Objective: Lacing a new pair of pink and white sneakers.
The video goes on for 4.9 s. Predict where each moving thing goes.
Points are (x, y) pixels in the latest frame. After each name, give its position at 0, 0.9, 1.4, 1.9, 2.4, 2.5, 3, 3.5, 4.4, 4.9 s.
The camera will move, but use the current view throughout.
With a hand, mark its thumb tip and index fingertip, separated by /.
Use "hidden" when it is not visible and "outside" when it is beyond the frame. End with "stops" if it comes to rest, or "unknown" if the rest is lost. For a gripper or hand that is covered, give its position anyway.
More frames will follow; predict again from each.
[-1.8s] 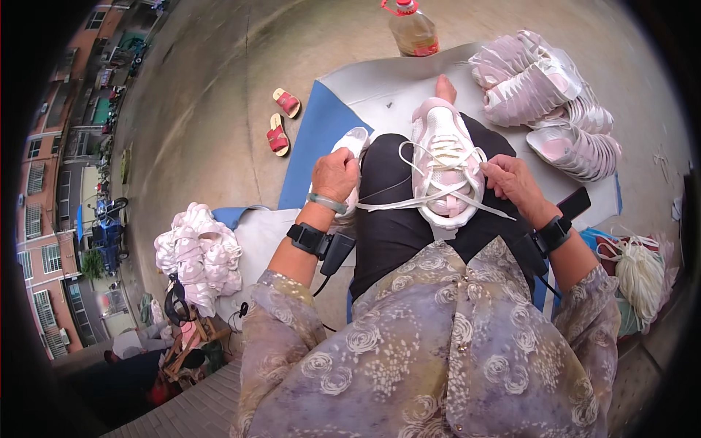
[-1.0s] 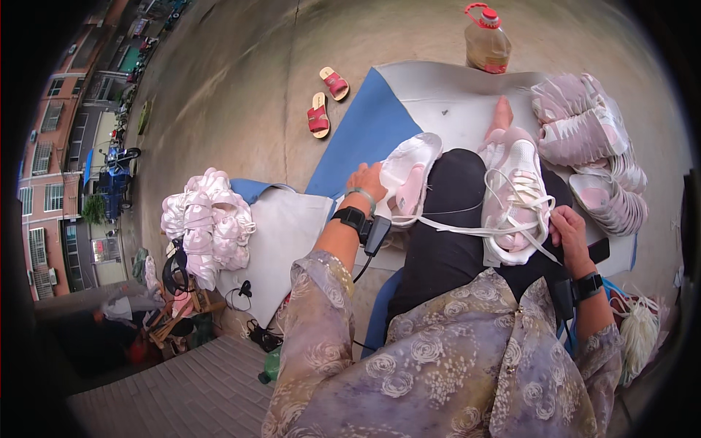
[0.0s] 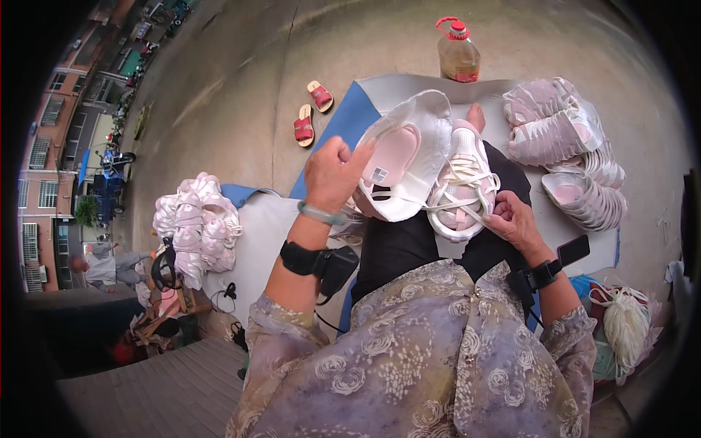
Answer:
pink and white sneaker upper: (401, 155) (461, 189) (462, 180) (462, 185) (474, 193) (481, 198) (469, 196) (474, 197) (477, 189) (477, 189)
flat white shoelace: hidden hidden hidden hidden hidden hidden hidden (620, 324) (511, 205) (498, 184)
left hand: (369, 148)/(342, 167) (459, 246)/(470, 236) (474, 235)/(469, 228) (445, 205)/(433, 187) (456, 221)/(454, 196) (459, 224)/(460, 199) (434, 219)/(432, 201) (439, 217)/(435, 199) (457, 208)/(457, 213) (478, 183)/(480, 184)
right hand: (486, 218)/(495, 203) (501, 209)/(500, 202) (476, 232)/(494, 193) (490, 214)/(495, 186) (497, 234)/(502, 199) (501, 239)/(507, 203) (596, 278)/(598, 274) (608, 320)/(609, 320) (568, 211)/(571, 215) (509, 194)/(511, 176)

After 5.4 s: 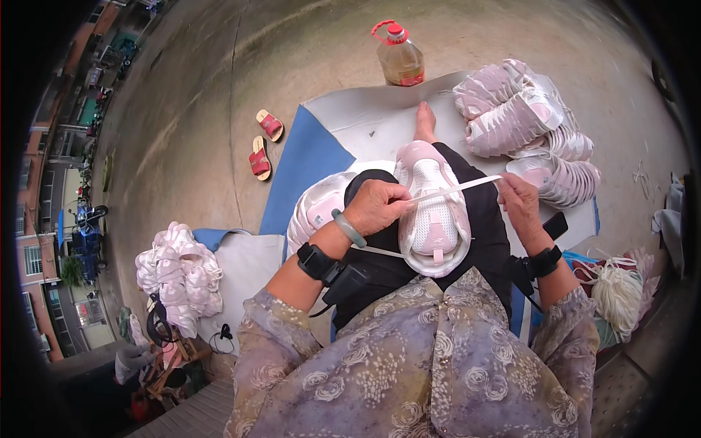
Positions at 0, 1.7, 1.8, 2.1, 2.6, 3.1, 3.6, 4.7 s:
flat white shoelace: (455, 188) (438, 190) (438, 190) (437, 191) (435, 191) (432, 192) stops
left hand: (408, 205)/(407, 205) (430, 199)/(422, 193) (431, 199)/(423, 193) (430, 196)/(422, 191) (428, 195)/(421, 191) (424, 199)/(418, 191) (417, 207)/(417, 195) (421, 202)/(419, 191)
right hand: (498, 181)/(493, 181) (455, 190)/(451, 188) (455, 190)/(451, 188) (450, 193)/(450, 191) (449, 192)/(448, 191) (446, 192)/(446, 189) (444, 193)/(445, 193) (439, 193)/(441, 194)

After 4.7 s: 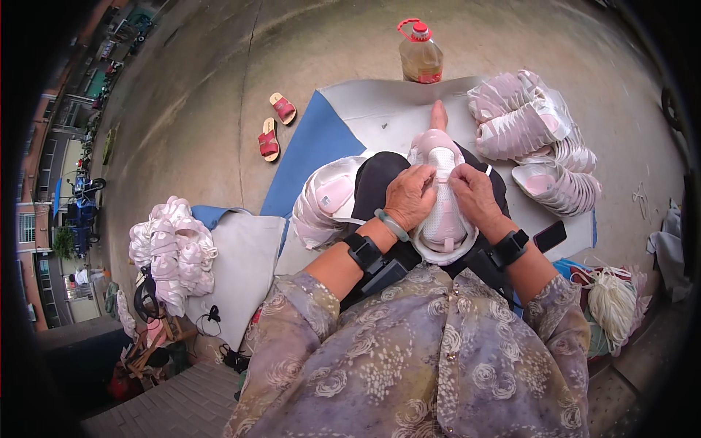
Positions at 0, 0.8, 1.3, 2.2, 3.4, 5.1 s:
pink and white sneaker upper: (441, 199) (447, 186) (460, 171) (446, 185) (446, 195) (446, 195)
flat white shoelace: (441, 178) hidden hidden (443, 157) (439, 172) (455, 173)
left hand: (435, 187)/(434, 177) (449, 165)/(448, 161) (463, 159)/(459, 150) (421, 147)/(415, 137) (261, 204)/(261, 203) (172, 194)/(176, 187)
right hand: (452, 181)/(453, 183) (458, 165)/(463, 169) (462, 158)/(469, 163) (474, 171)/(472, 160) (596, 158)/(592, 152) (683, 219)/(684, 209)

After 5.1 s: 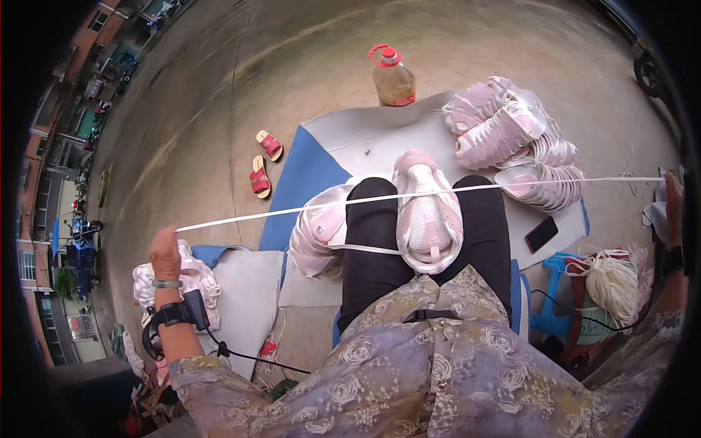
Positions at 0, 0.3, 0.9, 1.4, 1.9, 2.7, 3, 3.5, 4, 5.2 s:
left hand: (174, 236)/(176, 229) (149, 246)/(147, 240) (320, 235)/(320, 245) (425, 213)/(419, 211) (428, 214)/(425, 210) (396, 198)/(399, 208) (403, 205)/(403, 212) (405, 194)/(400, 199) (405, 194)/(402, 197) (415, 201)/(406, 190)

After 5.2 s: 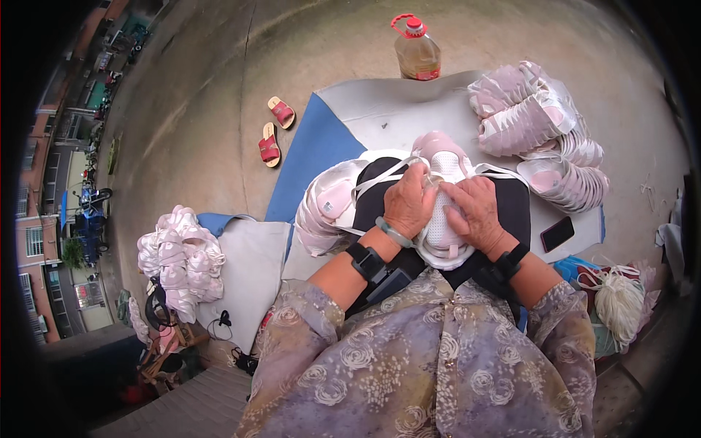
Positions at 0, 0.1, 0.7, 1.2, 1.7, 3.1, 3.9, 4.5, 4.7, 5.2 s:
flat white shoelace: (435, 178) (436, 179) (437, 179) (438, 183) (432, 185) (441, 186) (439, 186) (443, 190) (441, 191) (437, 186)
left hand: (434, 187)/(425, 174) (437, 197)/(429, 174) (435, 206)/(425, 188) (421, 198)/(421, 188) (423, 199)/(423, 190) (421, 186)/(408, 163) (418, 188)/(412, 183) (419, 169)/(426, 169) (425, 188)/(430, 180) (416, 184)/(420, 176)
right hand: (451, 211)/(445, 187) (451, 212)/(445, 187) (450, 214)/(444, 188) (447, 215)/(439, 191) (431, 201)/(434, 189) (548, 272)/(551, 266) (468, 223)/(470, 213) (503, 261)/(503, 258) (527, 302)/(526, 289) (522, 282)/(524, 280)

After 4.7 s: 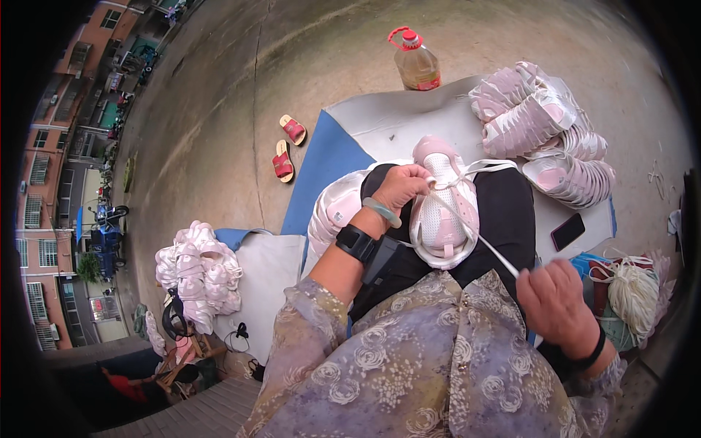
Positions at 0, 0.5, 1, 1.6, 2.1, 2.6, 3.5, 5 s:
flat white shoelace: (440, 191) (440, 188) (452, 183) (453, 184) (456, 190) (453, 192) (447, 193) (450, 200)
left hand: (427, 190)/(433, 183) (419, 187)/(423, 180) (444, 194)/(436, 180) (448, 196)/(441, 193) (450, 198)/(444, 189) (429, 228)/(422, 228) (401, 212)/(395, 207) (402, 264)/(387, 269)
right hand: (531, 294)/(528, 279) (527, 276)/(529, 274) (448, 211)/(461, 175) (458, 207)/(465, 183) (465, 203)/(464, 192) (470, 208)/(476, 180) (469, 179)/(474, 187) (466, 188)/(465, 183)

